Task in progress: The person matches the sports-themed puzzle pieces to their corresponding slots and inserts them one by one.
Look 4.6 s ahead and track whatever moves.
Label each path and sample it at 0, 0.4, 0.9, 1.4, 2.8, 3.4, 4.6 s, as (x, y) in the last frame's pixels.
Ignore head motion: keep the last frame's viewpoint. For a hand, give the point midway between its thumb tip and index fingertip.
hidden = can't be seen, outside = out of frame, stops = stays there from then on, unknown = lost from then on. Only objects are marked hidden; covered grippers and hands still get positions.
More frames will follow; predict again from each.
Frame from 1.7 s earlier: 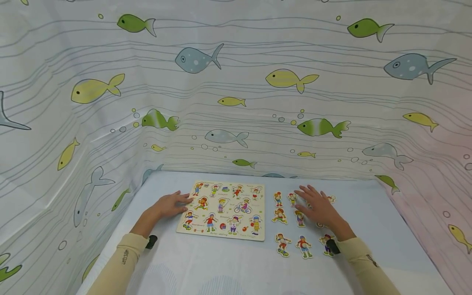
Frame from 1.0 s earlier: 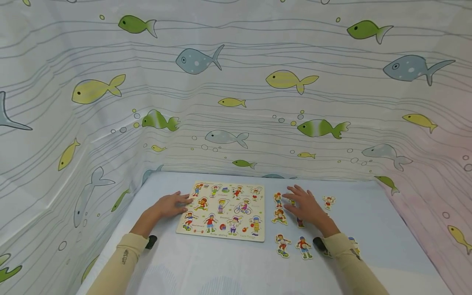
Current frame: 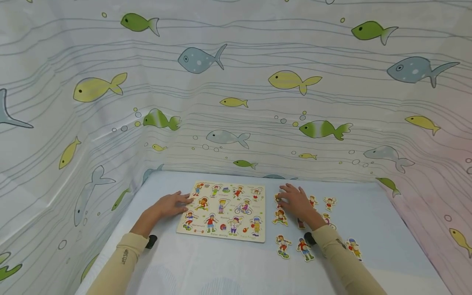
puzzle piece of child in orange and blue: (280, 200) (280, 200) (276, 198) (262, 194) (223, 190) (207, 189) (196, 189)
right hand: (274, 202) (274, 202) (271, 198) (257, 193) (217, 191) (201, 189) (191, 190)

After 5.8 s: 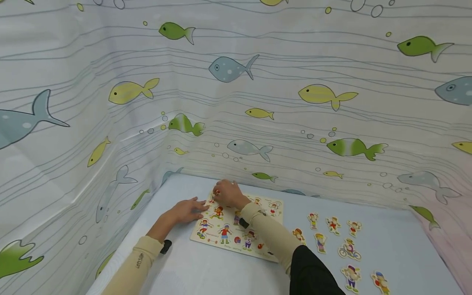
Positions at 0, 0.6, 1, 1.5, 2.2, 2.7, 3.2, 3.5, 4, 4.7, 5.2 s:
right hand: (209, 196) (214, 196) (222, 202) (236, 205) (263, 206) (282, 208) (299, 213) (304, 215) (310, 219) stops

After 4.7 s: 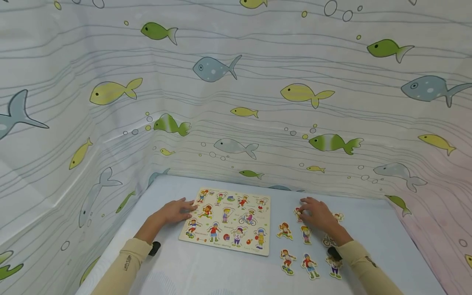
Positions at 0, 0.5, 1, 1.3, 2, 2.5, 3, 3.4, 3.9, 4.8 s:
puzzle piece of child in green: (299, 214) (298, 214) (294, 209) (287, 207) (272, 204) (264, 203) (254, 200) (243, 200) (233, 200) (221, 199)
right hand: (296, 216) (296, 215) (291, 211) (284, 208) (268, 205) (260, 204) (250, 201) (240, 200) (228, 200) (217, 198)

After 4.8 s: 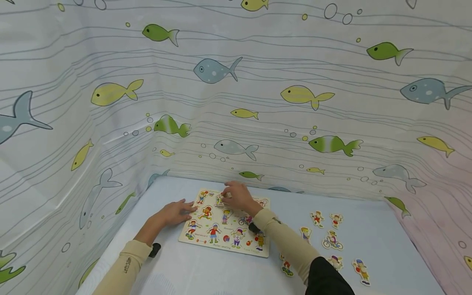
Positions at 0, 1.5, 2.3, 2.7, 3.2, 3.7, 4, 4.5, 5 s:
right hand: (217, 200) (215, 201) (219, 199) (222, 201) (231, 207) (254, 209) (264, 209) (282, 209) (299, 212)

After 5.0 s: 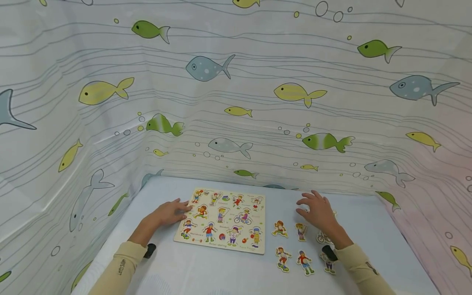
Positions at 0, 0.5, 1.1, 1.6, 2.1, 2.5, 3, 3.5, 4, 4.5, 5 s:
puzzle piece of child in red: (312, 214) (312, 214) (312, 214) (311, 214) (309, 214) (305, 212) (295, 211) (282, 210) (269, 210) (257, 208) (247, 204)
right hand: (294, 209) (305, 213) (308, 215) (309, 215) (308, 213) (303, 210) (293, 208) (278, 208) (264, 208) (252, 206) (242, 202)

